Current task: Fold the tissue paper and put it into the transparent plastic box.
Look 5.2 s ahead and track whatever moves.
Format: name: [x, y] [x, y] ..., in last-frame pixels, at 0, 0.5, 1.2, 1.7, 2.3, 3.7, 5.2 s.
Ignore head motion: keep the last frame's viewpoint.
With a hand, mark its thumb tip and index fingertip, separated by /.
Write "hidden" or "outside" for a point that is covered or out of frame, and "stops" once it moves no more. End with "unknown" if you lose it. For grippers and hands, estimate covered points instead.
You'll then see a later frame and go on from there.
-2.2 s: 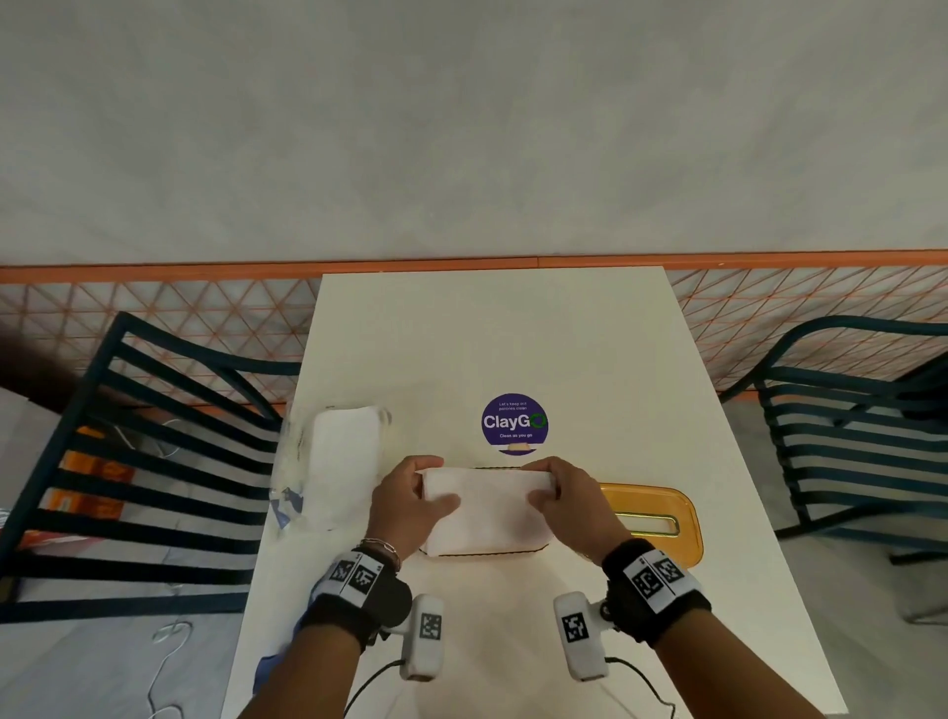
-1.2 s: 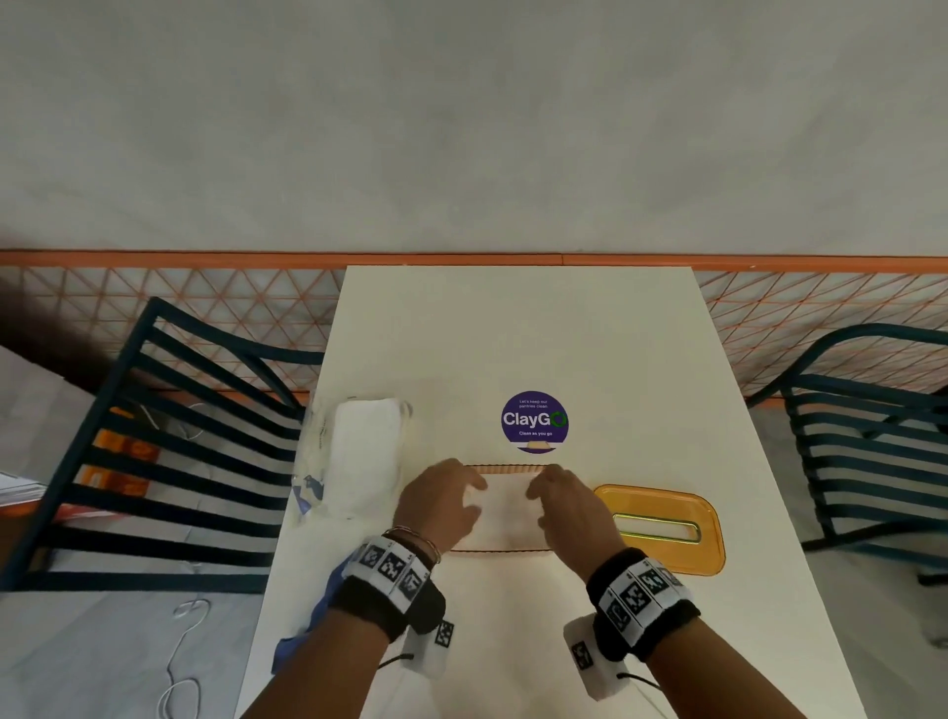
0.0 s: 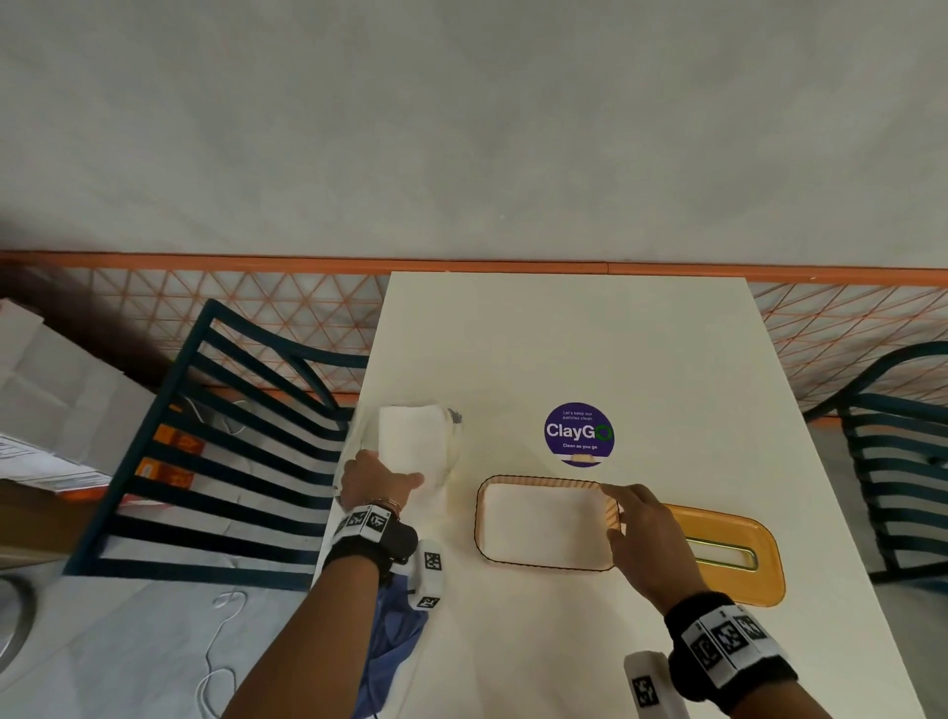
white tissue bundle: [413, 446] [423, 442] [443, 430] [588, 515] [574, 512] [558, 522] [556, 527]
left hand: [424, 476]/[372, 462] [414, 471]/[397, 457] [432, 450]/[425, 449] [539, 516]/[563, 510] [531, 528]/[540, 497] [512, 543]/[537, 495] [433, 481]/[378, 465]
right hand: [615, 539]/[603, 488] [613, 539]/[600, 490] [579, 527]/[599, 459] [592, 551]/[593, 467] [590, 533]/[587, 508] [590, 541]/[571, 496] [601, 530]/[607, 480]

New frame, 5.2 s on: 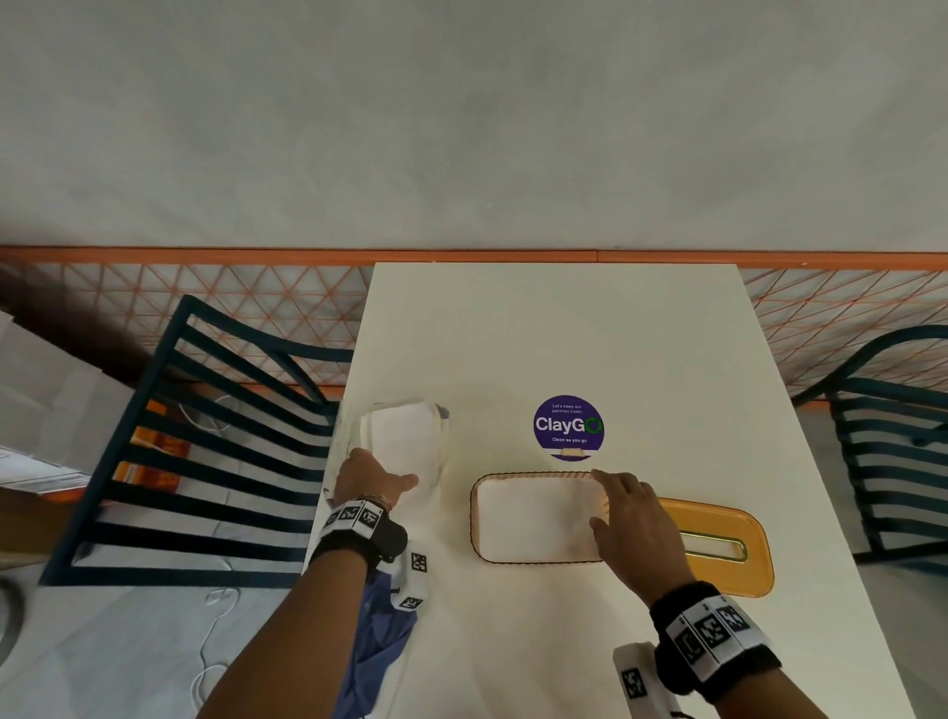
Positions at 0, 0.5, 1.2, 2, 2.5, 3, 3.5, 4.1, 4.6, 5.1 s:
white tissue bundle: [403, 446] [406, 445] [453, 442] [545, 524] [534, 516] [543, 519] [545, 504] [526, 488] [539, 520] [589, 545]
left hand: [420, 479]/[364, 464] [421, 480]/[372, 473] [436, 471]/[428, 455] [530, 529]/[521, 496] [514, 513]/[479, 476] [515, 510]/[498, 493] [518, 492]/[503, 465] [476, 461]/[473, 452] [486, 478]/[490, 493] [527, 516]/[522, 522]
right hand: [590, 527]/[596, 476] [589, 530]/[596, 478] [543, 528]/[568, 444] [573, 541]/[588, 488] [568, 544]/[586, 518] [573, 531]/[609, 528] [579, 530]/[579, 471] [579, 530]/[603, 536] [603, 578]/[597, 550] [654, 601]/[667, 584]

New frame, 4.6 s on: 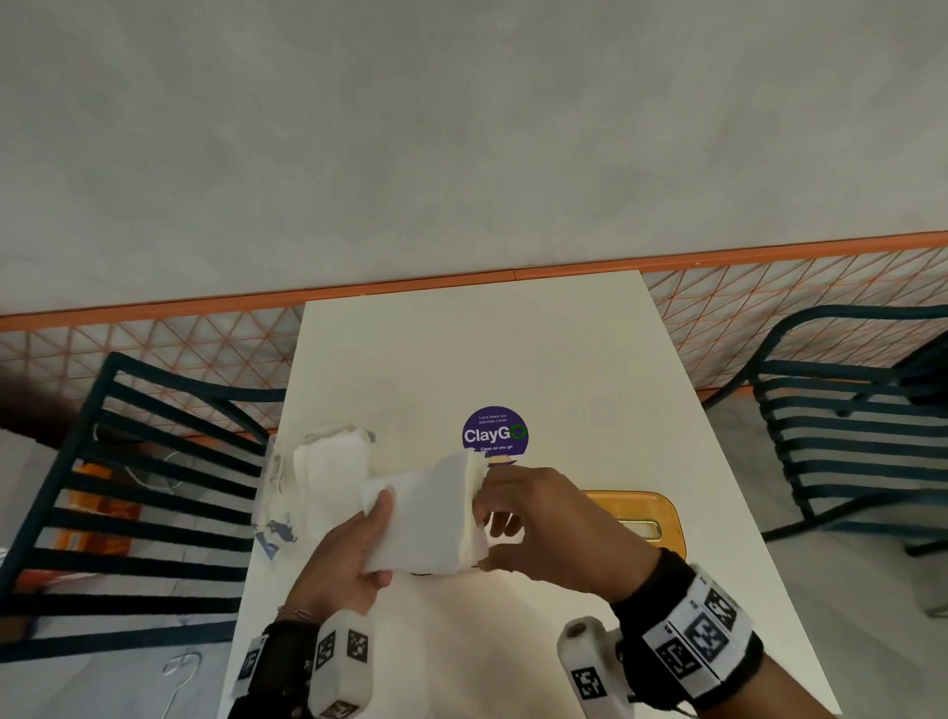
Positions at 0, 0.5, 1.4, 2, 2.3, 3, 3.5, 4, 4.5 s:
white tissue bundle: [425, 517] [483, 545] [489, 540] [450, 515] [450, 518] [452, 522] [426, 515] stops
left hand: [386, 487]/[404, 504] [422, 517]/[430, 526] [441, 531]/[413, 507] [424, 512]/[399, 492] [434, 524]/[405, 488] [434, 547]/[448, 503] [399, 491]/[398, 478] [357, 500]/[309, 498] [358, 497]/[306, 500]
right hand: [486, 562]/[476, 536] [517, 573]/[526, 555] [537, 517]/[514, 500] [496, 520]/[513, 524] [501, 519]/[524, 530] [512, 542]/[489, 500] [501, 534]/[489, 499] [504, 526]/[499, 482] [502, 528]/[498, 479]

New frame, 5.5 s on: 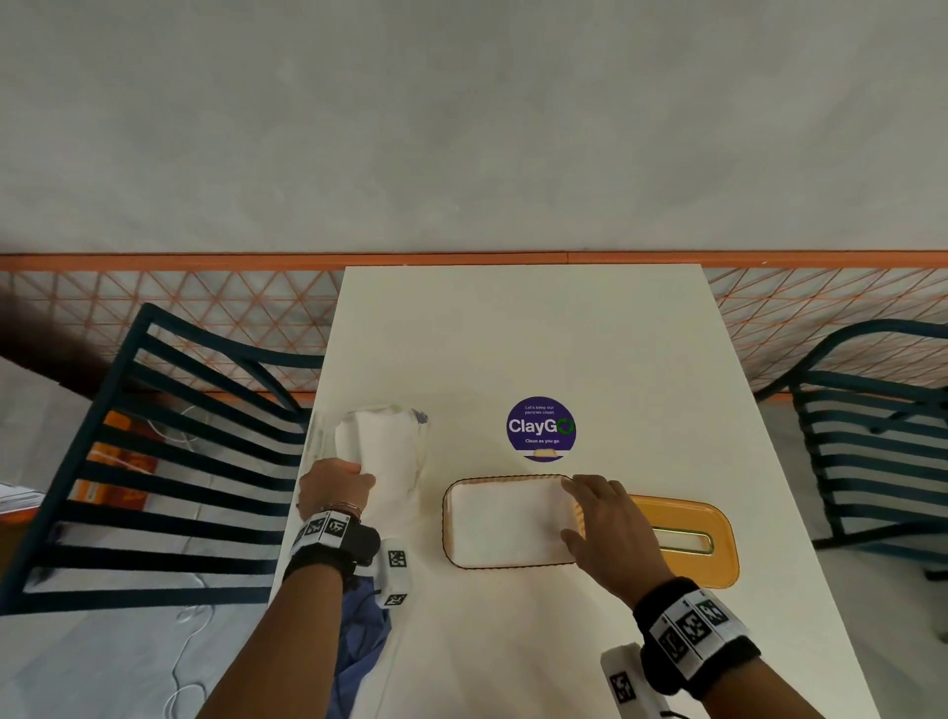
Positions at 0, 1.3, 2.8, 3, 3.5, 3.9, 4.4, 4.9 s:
white tissue bundle: [385, 454] [524, 507] [534, 572] [532, 575] [517, 515] [526, 526] [525, 515] [519, 523]
left hand: [371, 480]/[362, 476] [493, 490]/[508, 471] [532, 526]/[543, 539] [514, 515]/[544, 552] [495, 526]/[489, 489] [512, 544]/[493, 498] [480, 508]/[461, 480] [477, 517]/[451, 484]
right hand: [562, 534]/[564, 480] [536, 552]/[559, 434] [562, 558]/[544, 469] [556, 544]/[555, 511] [534, 495]/[542, 477] [549, 543]/[545, 499] [561, 512]/[566, 492] [553, 507]/[565, 490]

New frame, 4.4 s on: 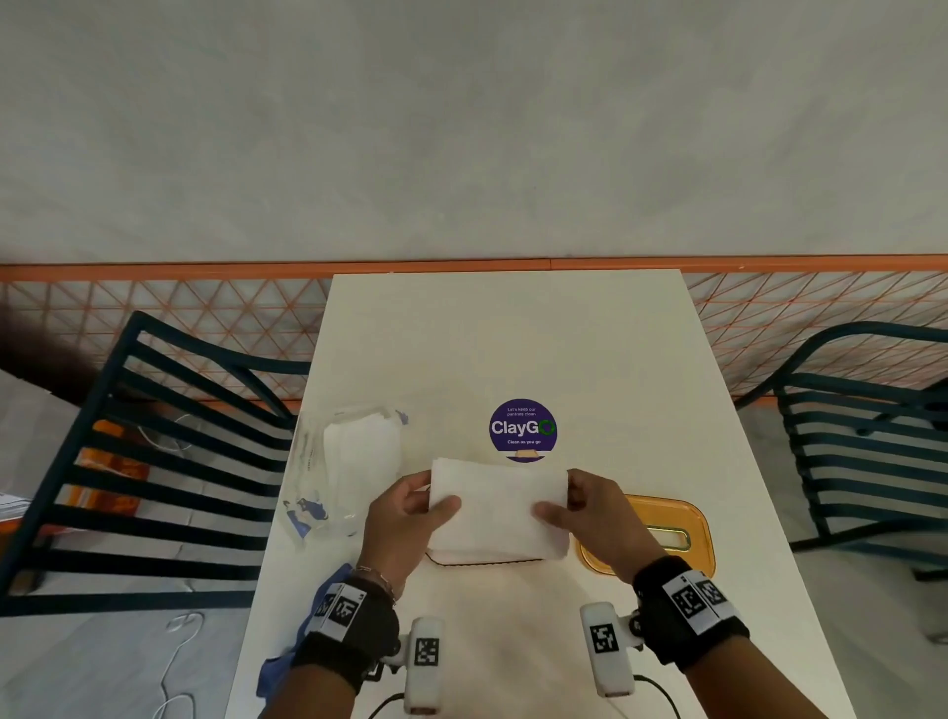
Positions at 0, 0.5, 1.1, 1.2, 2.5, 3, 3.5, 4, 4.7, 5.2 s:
white tissue bundle: [498, 508] [494, 518] [500, 519] [498, 520] [487, 521] [480, 520] [483, 520] [485, 520] [488, 521] [495, 521]
left hand: [457, 505]/[440, 478] [456, 514]/[431, 482] [488, 552]/[478, 489] [488, 568]/[477, 492] [462, 544]/[462, 539] [453, 535]/[454, 532] [464, 556]/[457, 543] [475, 543]/[467, 531] [459, 544]/[464, 506] [474, 503]/[464, 490]
right hand: [537, 508]/[542, 489] [530, 504]/[543, 488] [531, 540]/[520, 489] [530, 550]/[523, 487] [509, 560]/[503, 500] [502, 550]/[497, 538] [514, 546]/[509, 540] [513, 537]/[511, 532] [522, 517]/[517, 511] [521, 498]/[520, 494]

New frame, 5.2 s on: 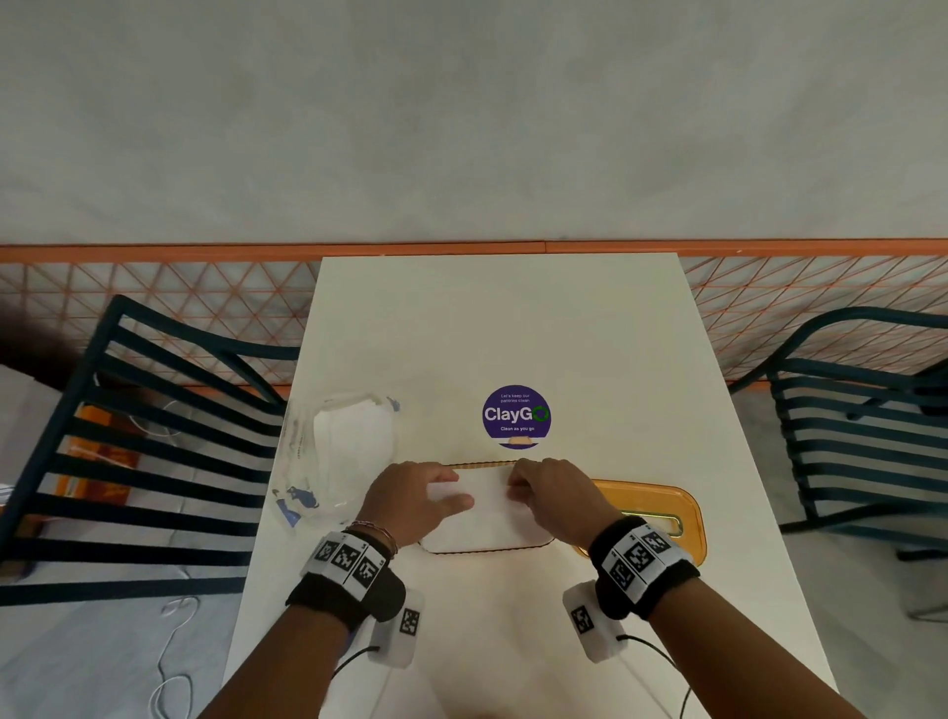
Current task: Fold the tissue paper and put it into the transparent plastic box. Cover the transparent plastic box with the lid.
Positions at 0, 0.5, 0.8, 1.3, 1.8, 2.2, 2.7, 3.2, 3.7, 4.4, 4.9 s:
white tissue bundle: [487, 508] [482, 506] [482, 506] [488, 509] [498, 510] [435, 511] stops
orange slotted plastic lid: [647, 517] [647, 517] [647, 517] [647, 517] [647, 517] [647, 517] [656, 516] [500, 488] [473, 503] [458, 514] [474, 515]
left hand: [467, 491]/[456, 478] [458, 497]/[458, 484] [451, 501]/[455, 498] [440, 539]/[455, 515] [519, 553]/[494, 508] [498, 573]/[495, 503] [485, 572]/[496, 503] [493, 566]/[498, 499] [437, 575]/[431, 514] [410, 516]/[414, 504] [456, 526]/[446, 496]
right hand: [514, 486]/[513, 482] [524, 490]/[514, 489] [528, 497]/[518, 492] [531, 506]/[519, 505] [531, 505]/[518, 505] [630, 567]/[628, 468] [652, 578]/[657, 482] [526, 559]/[510, 447] [518, 568]/[496, 461] [501, 570]/[477, 466] [508, 517]/[506, 491]

